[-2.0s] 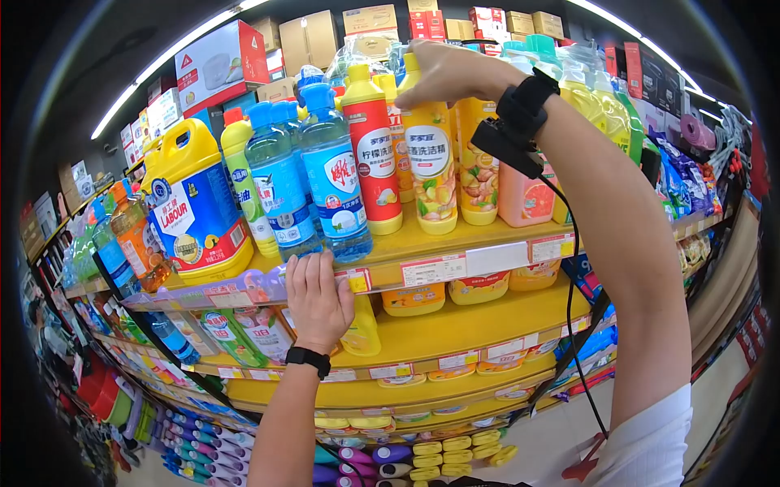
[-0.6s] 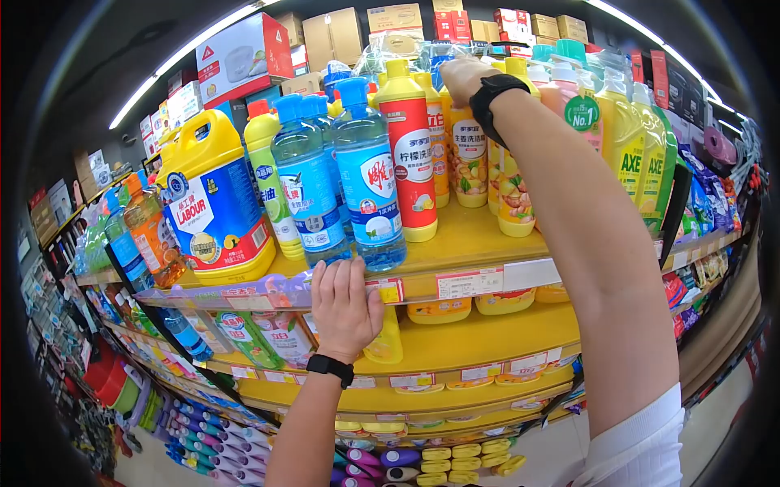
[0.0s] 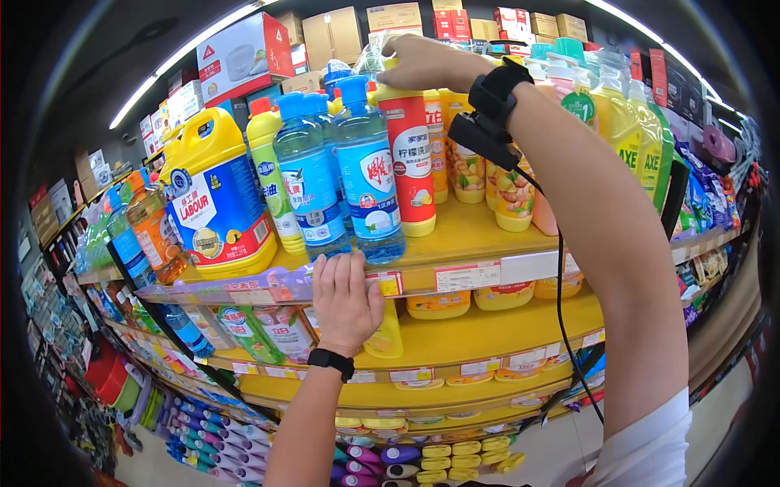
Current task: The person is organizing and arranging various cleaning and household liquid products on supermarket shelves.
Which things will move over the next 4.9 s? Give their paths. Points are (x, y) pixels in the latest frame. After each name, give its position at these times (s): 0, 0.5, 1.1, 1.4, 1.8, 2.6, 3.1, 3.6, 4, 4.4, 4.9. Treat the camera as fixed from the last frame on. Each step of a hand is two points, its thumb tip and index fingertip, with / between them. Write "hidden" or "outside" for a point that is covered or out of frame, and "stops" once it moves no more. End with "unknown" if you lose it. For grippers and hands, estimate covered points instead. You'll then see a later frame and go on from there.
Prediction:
red-labelled lemon dish soap bottle: (408, 149) (431, 145) (468, 139) (462, 157) (462, 157) (462, 157) hidden hidden hidden hidden hidden
clear blue dish soap bottle with dark-banded label: hidden (403, 150) (403, 150) (403, 150) (407, 154) (448, 161) (477, 160) (471, 166) stops
clear blue dish soap bottle with white dish picture: (367, 173) (367, 173) (367, 173) (367, 173) (367, 173) (367, 173) (367, 173) (367, 173) (368, 175) (382, 167) (546, 132)
left hand: (372, 283)/(359, 252) (372, 283)/(359, 253) (371, 285)/(358, 253) (371, 285)/(358, 253) (371, 285)/(358, 253) (371, 283)/(358, 252) (373, 284)/(359, 253) (332, 278)/(311, 259) (302, 266)/(295, 270) (311, 264)/(301, 274) (312, 264)/(302, 272)
right hand: (378, 77)/(388, 58) (413, 66)/(424, 64) (446, 68)/(448, 59) (421, 66)/(419, 54) (389, 97)/(396, 83) (425, 74)/(435, 66) (459, 86)/(459, 70) (415, 78)/(429, 56) (326, 144)/(377, 102) (343, 153)/(385, 96) (525, 109)/(552, 70)

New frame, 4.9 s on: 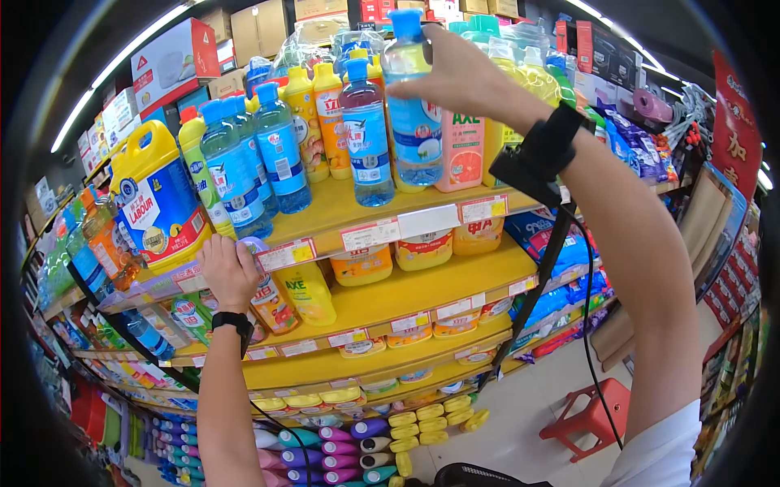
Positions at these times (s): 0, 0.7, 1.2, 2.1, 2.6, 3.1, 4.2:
clear blue dish soap bottle with white dish picture: (413, 103) (367, 111) (294, 124) (306, 138) (311, 146) stops
right hand: (391, 88)/(422, 50) (351, 100)/(376, 42) (280, 118)/(294, 56) (283, 88)/(290, 72) (262, 102)/(268, 96) (263, 72)/(284, 68) (241, 145)/(272, 128)

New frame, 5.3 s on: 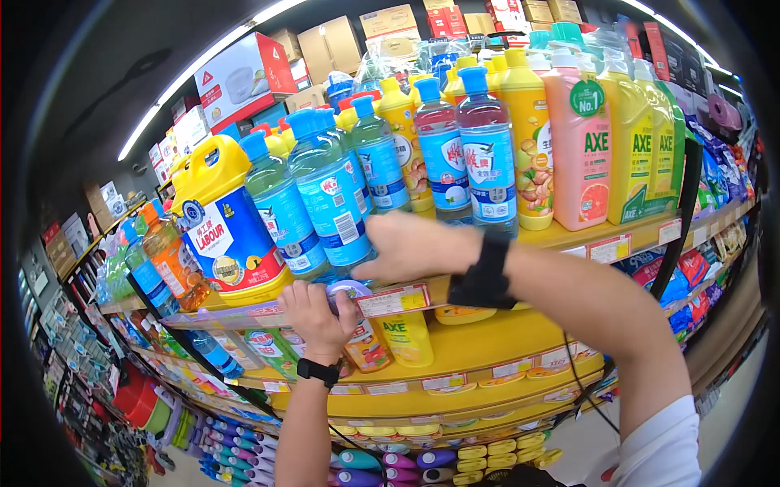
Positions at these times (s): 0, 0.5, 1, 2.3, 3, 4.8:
clear blue dish soap bottle with eagle label: (379, 161) (380, 168) (392, 172) (400, 171) (371, 168) (377, 168)
yellow ginger dish soap bottle: (408, 149) (408, 149) (408, 149) (408, 149) (408, 149) (380, 56)
right hand: (363, 277)/(377, 247) (347, 121)/(373, 123) (357, 115)/(367, 107) (366, 104)/(396, 103) (343, 112)/(361, 114) outside

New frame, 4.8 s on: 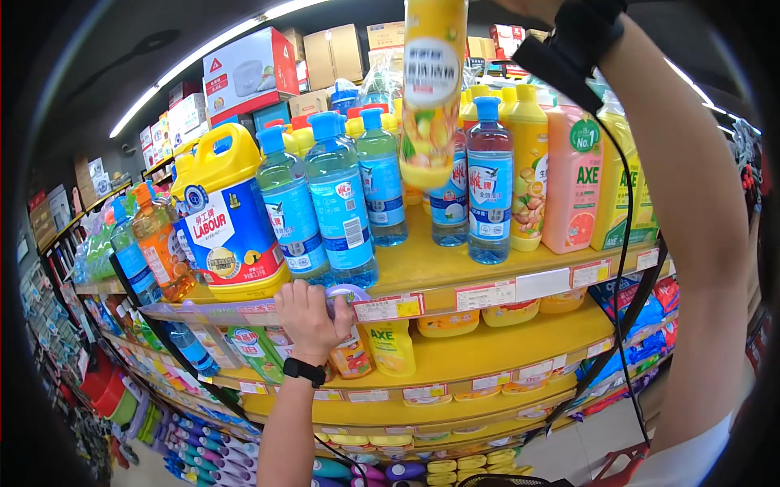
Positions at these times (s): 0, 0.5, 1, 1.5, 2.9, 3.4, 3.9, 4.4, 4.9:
clear blue dish soap bottle with dark-banded label: (489, 183) (489, 183) (489, 183) (494, 183) (386, 194) (391, 194) (395, 198) (395, 196) (384, 193)
yellow ginger dish soap bottle: (431, 79) (438, 177) (434, 179) (439, 187) stops
right hand: outside (418, 89)/(435, 92) (410, 90)/(422, 86) (461, 102)/(484, 95) (349, 111)/(377, 96) (346, 125)/(374, 104) (368, 128)/(368, 102) (403, 190)/(378, 133) (406, 181)/(374, 134)

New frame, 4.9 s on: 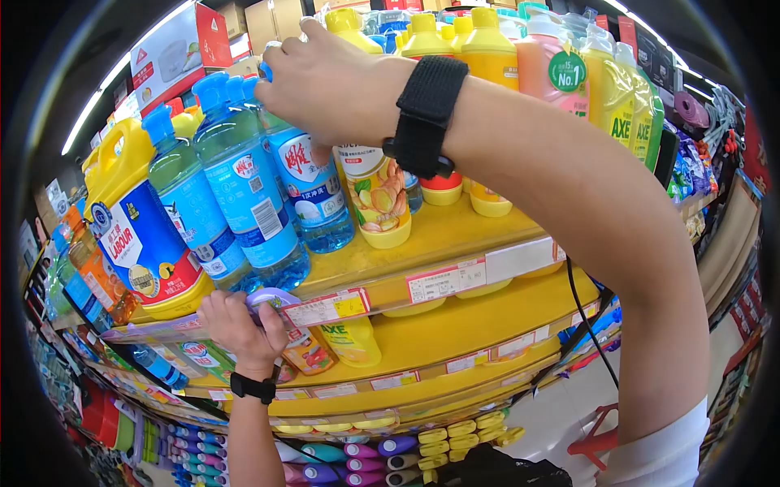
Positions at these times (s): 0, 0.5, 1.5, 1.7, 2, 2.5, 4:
yellow ginger dish soap bottle: (369, 151) (364, 137) (446, 122) (461, 122) (459, 125) (454, 120) (454, 120)
right hand: (328, 143)/(280, 90) (327, 60)/(354, 20) (394, 67)/(426, 11) (415, 54)/(452, 3) (416, 52)/outside (370, 179)/(366, 126) (306, 222)/(347, 158)

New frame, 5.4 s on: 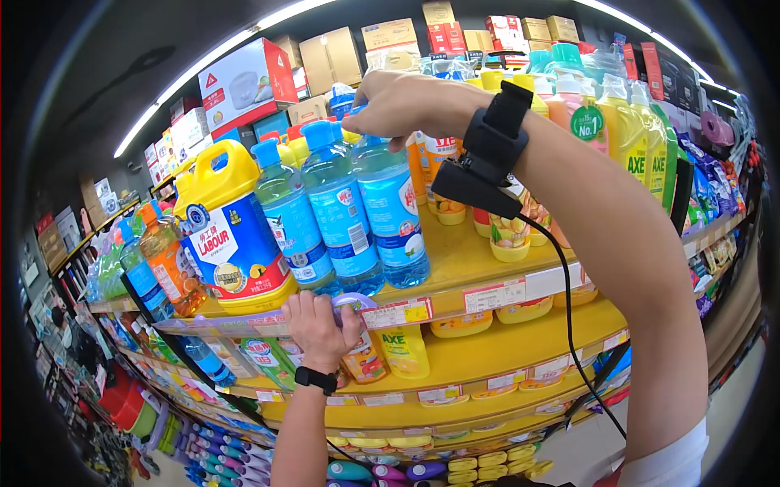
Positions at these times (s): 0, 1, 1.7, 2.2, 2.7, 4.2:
yellow ginger dish soap bottle: (507, 195) (503, 170) (498, 116) (495, 169) stops
left hand: (344, 304)/(328, 304) (344, 303)/(328, 305) (345, 303)/(328, 303) (344, 302)/(328, 304) (342, 304)/(326, 302) (421, 65)/(401, 53)
right hand: (341, 126)/(368, 116) (477, 91)/(496, 81) (500, 13)/(503, 31) (475, 87)/(490, 78) (573, 187)/(580, 175) (595, 254)/(599, 245)

